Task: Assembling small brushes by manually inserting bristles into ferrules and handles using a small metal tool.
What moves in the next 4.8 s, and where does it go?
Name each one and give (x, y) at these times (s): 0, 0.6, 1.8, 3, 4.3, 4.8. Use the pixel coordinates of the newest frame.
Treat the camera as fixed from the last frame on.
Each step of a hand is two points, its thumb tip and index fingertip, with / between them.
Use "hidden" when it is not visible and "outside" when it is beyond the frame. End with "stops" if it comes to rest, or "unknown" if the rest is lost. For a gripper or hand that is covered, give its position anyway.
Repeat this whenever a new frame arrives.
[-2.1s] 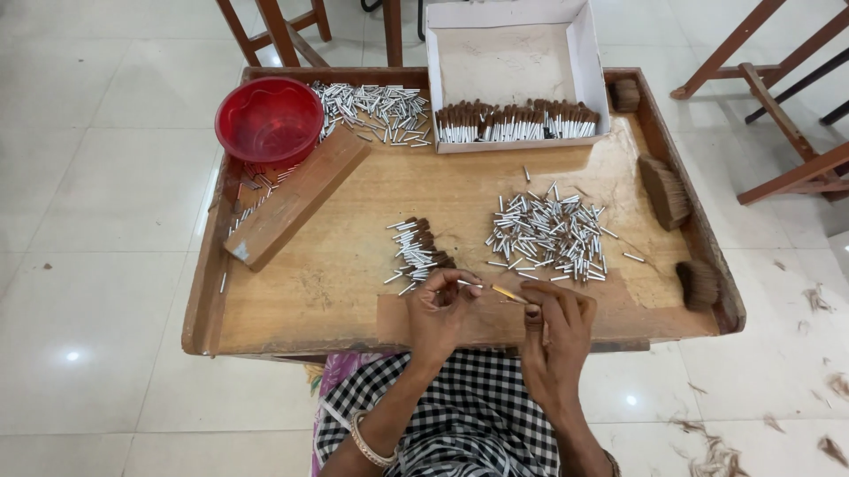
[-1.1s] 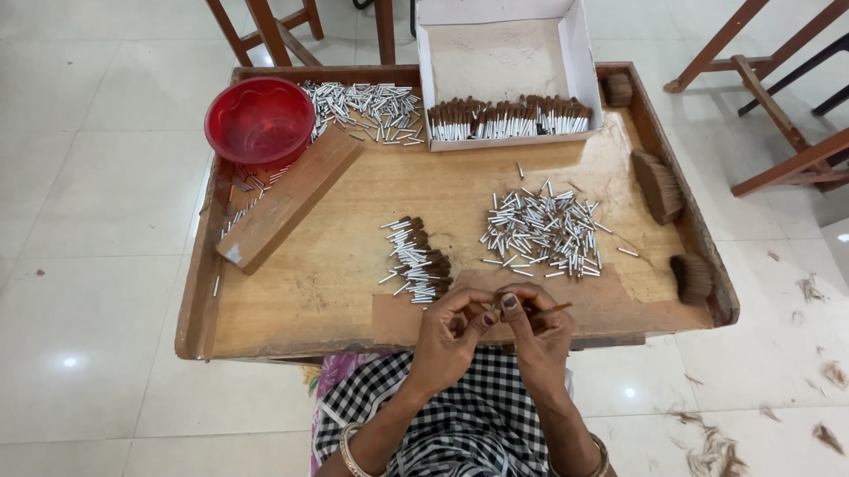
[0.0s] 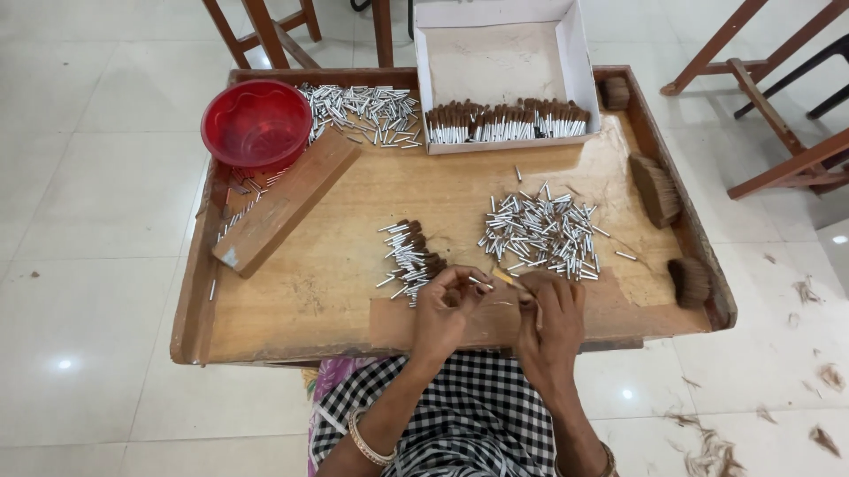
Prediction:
thin brass-tipped tool: (509, 280) (514, 291) (461, 245) hidden (513, 280) (498, 304)
silver ferrule with bristles: (480, 282) (472, 278) (419, 256) hidden hidden hidden
left hand: (488, 287)/(487, 281) (478, 289)/(481, 279) (420, 263)/(425, 247) (485, 306)/(490, 299) (485, 302)/(487, 291) (477, 295)/(475, 291)
right hand: (519, 296)/(522, 277) (524, 300)/(515, 302) (475, 268)/(480, 259) (503, 299)/(501, 281) (520, 302)/(524, 280) (516, 311)/(507, 307)

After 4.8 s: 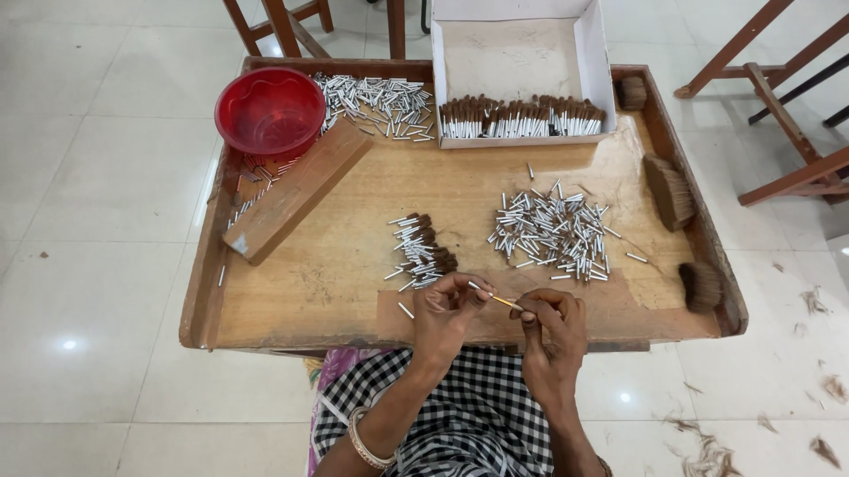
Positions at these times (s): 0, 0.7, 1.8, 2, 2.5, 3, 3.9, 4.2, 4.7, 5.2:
thin brass-tipped tool: (508, 302) hidden (512, 259) (515, 278) (519, 300) (512, 297) (517, 332) (555, 264) (526, 305) (514, 309)
silver ferrule with bristles: (479, 289) (505, 303) (431, 265) hidden hidden hidden hidden hidden hidden hidden
left hand: (487, 292)/(486, 288) (493, 310)/(500, 301) (422, 271)/(428, 257) (480, 287)/(473, 267) (487, 293)/(486, 287) (482, 295)/(482, 286) (486, 310)/(495, 304) (445, 277)/(452, 259) (488, 298)/(486, 290) (488, 302)/(495, 296)
right hand: (526, 309)/(518, 305) (519, 305)/(517, 290) (537, 275)/(529, 258) (514, 284)/(510, 271) (535, 307)/(530, 296) (521, 306)/(512, 302) (518, 315)/(512, 317) (569, 284)/(570, 264) (532, 313)/(532, 295) (535, 315)/(525, 303)

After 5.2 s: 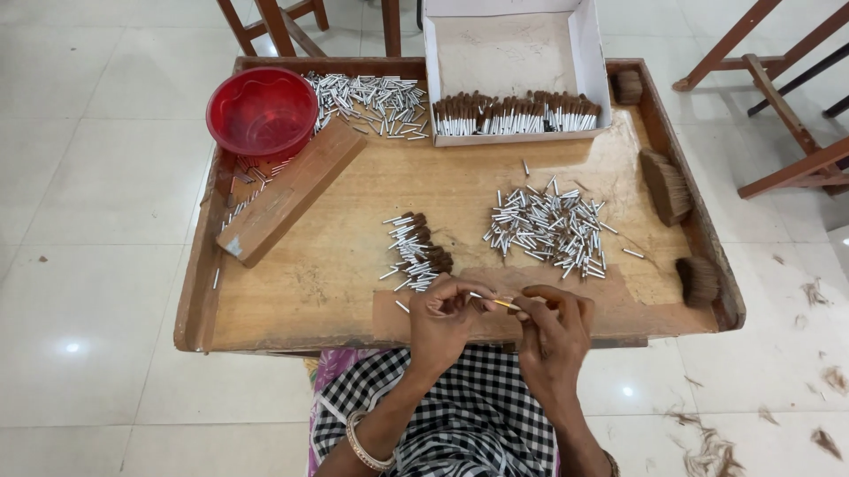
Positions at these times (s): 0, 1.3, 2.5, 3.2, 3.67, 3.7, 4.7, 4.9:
thin brass-tipped tool: (509, 305) hidden (522, 280) (502, 300) (500, 283) (500, 282) (497, 252) (522, 280)
silver ferrule with bristles: hidden hidden (498, 296) (466, 287) (498, 297) (499, 298) hidden hidden
left hand: (484, 298)/(490, 292) (490, 309)/(499, 306) (486, 298)/(497, 284) (478, 291)/(475, 285) (484, 306)/(489, 295) (487, 310)/(493, 298) (433, 270)/(438, 252) (495, 290)/(490, 275)
right hand: (530, 310)/(520, 299) (510, 304)/(505, 296) (522, 296)/(521, 273) (526, 308)/(517, 296) (515, 304)/(510, 292) (513, 307)/(511, 289) (519, 271)/(510, 260) (507, 288)/(502, 277)

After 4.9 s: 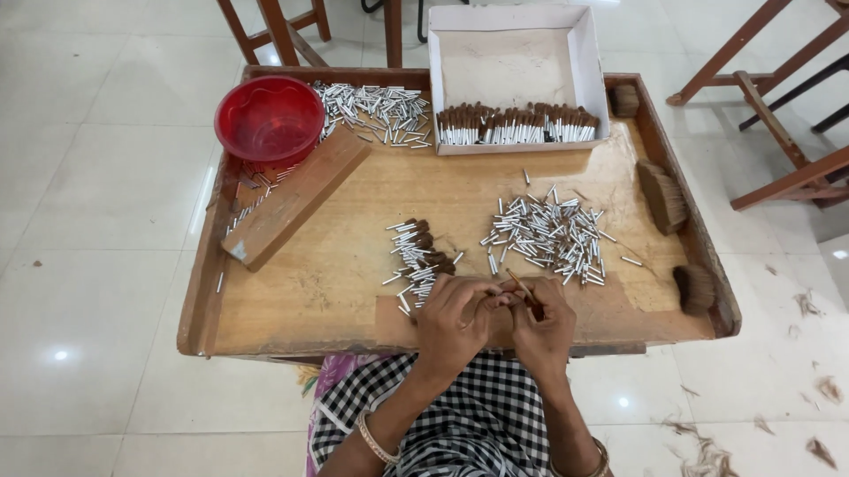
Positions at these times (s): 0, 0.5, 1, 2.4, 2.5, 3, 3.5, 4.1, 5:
thin brass-tipped tool: (523, 288) (510, 305) hidden (526, 284) (515, 283) (509, 297) (564, 309) (517, 264) (504, 305)
silver ferrule with bristles: (501, 294) (476, 290) (507, 307) hidden hidden hidden hidden hidden hidden
silver ferrule with bristles: hidden hidden hidden hidden hidden (476, 284) (503, 304) (427, 244) hidden
left hand: (497, 297)/(492, 282) (484, 294)/(483, 291) (496, 315)/(501, 305) (490, 294)/(496, 285) (490, 287)/(494, 279) (483, 286)/(483, 283) (501, 313)/(506, 305) (411, 261)/(424, 240) (480, 299)/(477, 295)
right hand: (508, 296)/(504, 285) (531, 318)/(522, 305) (515, 308)/(512, 291) (514, 297)/(509, 283) (525, 301)/(522, 277) (530, 307)/(520, 298) (513, 302)/(508, 299) (529, 289)/(523, 269) (533, 320)/(521, 304)

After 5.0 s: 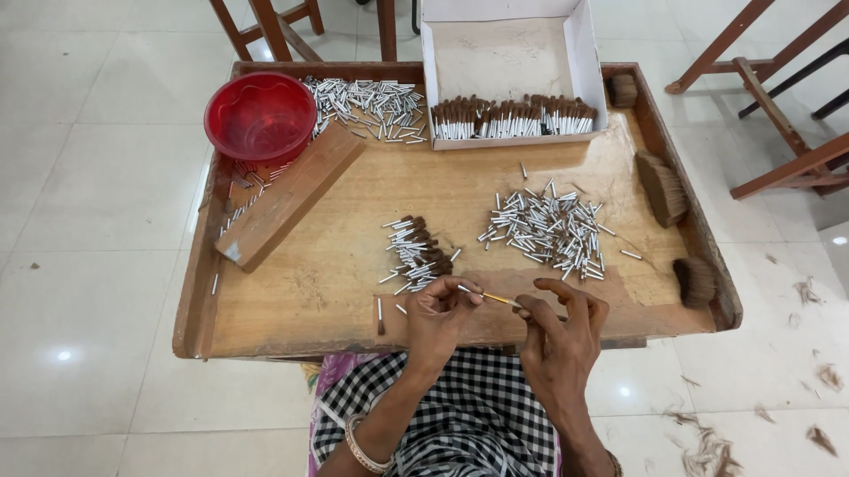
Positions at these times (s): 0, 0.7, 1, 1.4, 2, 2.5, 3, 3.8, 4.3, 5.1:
thin brass-tipped tool: (504, 301) (549, 314) (570, 320) (540, 308) (500, 293) (496, 303) (486, 283) (472, 255) (512, 277) (496, 301)
silver ferrule with bristles: (468, 290) (502, 298) (503, 307) (484, 299) hidden hidden hidden hidden hidden hidden
silver ferrule with bristles: hidden hidden hidden hidden hidden (461, 290) (498, 305) (433, 247) hidden hidden
left hand: (480, 295)/(478, 290) (491, 309)/(492, 294) (501, 322)/(504, 309) (485, 307)/(494, 306) (470, 309)/(481, 293) (474, 296)/(472, 293) (487, 315)/(494, 306) (425, 256)/(432, 243) (471, 286)/(475, 278) (478, 295)/(481, 288)
right hand: (534, 316)/(522, 300) (520, 307)/(517, 295) (509, 306)/(506, 306) (491, 310)/(492, 309) (517, 299)/(508, 285) (520, 314)/(513, 302) (513, 306)/(507, 290) (484, 268)/(478, 263) (494, 289)/(490, 279) (517, 304)/(508, 295)

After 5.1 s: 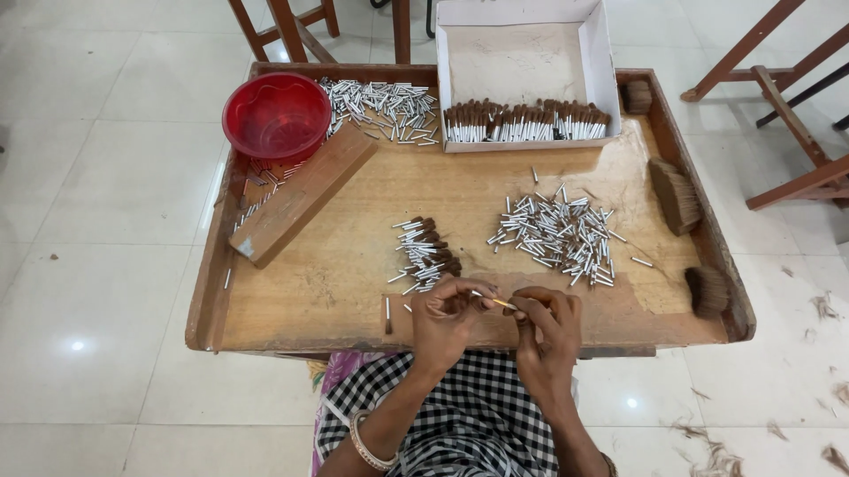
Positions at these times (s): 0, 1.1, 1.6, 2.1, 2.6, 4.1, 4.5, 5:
thin brass-tipped tool: (505, 305) (518, 328) (503, 257) (527, 287) (519, 299) (579, 330) (555, 323) (529, 315)
silver ferrule with bristles: hidden hidden hidden (487, 273) (489, 283) (511, 317) (496, 297) (435, 261)
left hand: (487, 299)/(491, 292) (493, 308)/(498, 312) (477, 286)/(483, 270) (496, 278)/(495, 273) (500, 286)/(499, 283) (509, 325)/(513, 312) (497, 317)/(505, 309) (433, 268)/(442, 259)
right hand: (526, 309)/(517, 300) (500, 311)/(505, 314) (520, 281)/(511, 268) (549, 296)/(539, 288) (539, 314)/(532, 299) (518, 313)/(518, 308) (538, 307)/(521, 294) (533, 316)/(527, 304)

